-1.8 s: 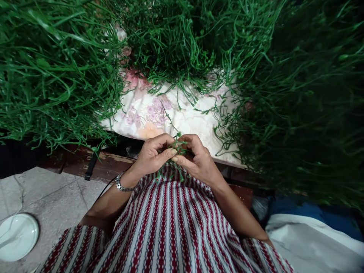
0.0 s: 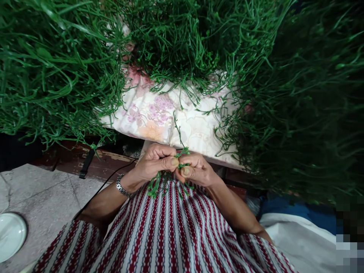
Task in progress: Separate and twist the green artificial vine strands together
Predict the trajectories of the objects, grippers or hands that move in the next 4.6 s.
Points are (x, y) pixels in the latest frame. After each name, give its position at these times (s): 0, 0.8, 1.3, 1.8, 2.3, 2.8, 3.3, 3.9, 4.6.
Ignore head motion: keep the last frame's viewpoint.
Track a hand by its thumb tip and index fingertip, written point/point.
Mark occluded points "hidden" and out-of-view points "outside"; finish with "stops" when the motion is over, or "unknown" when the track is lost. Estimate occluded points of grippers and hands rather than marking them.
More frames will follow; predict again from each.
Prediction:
small bunch of green vine strands: (175, 165) (177, 163) (158, 163) (161, 150) (171, 144) (190, 134) (186, 139) (185, 149) (183, 166)
left hand: (178, 160)/(167, 171) (183, 161)/(164, 168) (169, 145)/(156, 155) (149, 138)/(157, 153) (154, 137)/(161, 129) (177, 133)/(191, 130) (173, 137)/(184, 134) (183, 145)/(184, 149) (176, 164)/(169, 175)
right hand: (181, 172)/(182, 181) (181, 171)/(185, 180) (210, 168)/(207, 179) (192, 144)/(184, 146) (188, 146)/(189, 148) (192, 139)/(193, 138) (199, 135)/(195, 135) (181, 154)/(181, 143) (185, 166)/(190, 171)

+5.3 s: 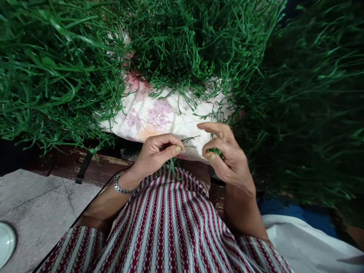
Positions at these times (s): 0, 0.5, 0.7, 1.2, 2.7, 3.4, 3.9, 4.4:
small bunch of green vine strands: (175, 155) (186, 150) (184, 153) (184, 168) (179, 157) (175, 150) (181, 150) (186, 153)
left hand: (182, 148)/(183, 150) (183, 147)/(185, 148) (178, 150)/(183, 149) (182, 172)/(169, 177) (181, 146)/(175, 146) (176, 131)/(170, 132) (178, 135)/(177, 134) (184, 155)/(181, 155)
right hand: (204, 150)/(199, 154) (179, 155)/(182, 152) (181, 156)/(183, 156) (184, 175)/(188, 176) (180, 155)/(181, 161) (180, 152)/(176, 146) (183, 153)/(184, 151) (187, 153)/(188, 153)

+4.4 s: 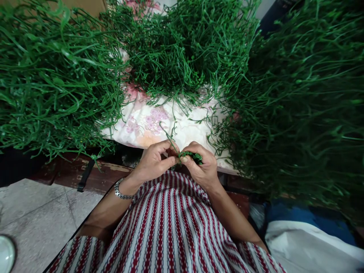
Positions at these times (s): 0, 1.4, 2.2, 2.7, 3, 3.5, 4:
small bunch of green vine strands: (181, 155) (174, 158) (169, 161) (167, 160) (168, 161) (168, 158) (172, 158)
left hand: (179, 158)/(177, 158) (174, 157)/(172, 154) (172, 159)/(169, 158) (170, 155)/(168, 156) (169, 154)/(169, 155) (167, 151)/(167, 153) (172, 158)/(169, 160)
right hand: (182, 156)/(182, 156) (175, 158)/(176, 159) (174, 165)/(165, 158) (175, 163)/(170, 161) (176, 164)/(171, 163) (179, 165)/(170, 158) (175, 161)/(171, 152)

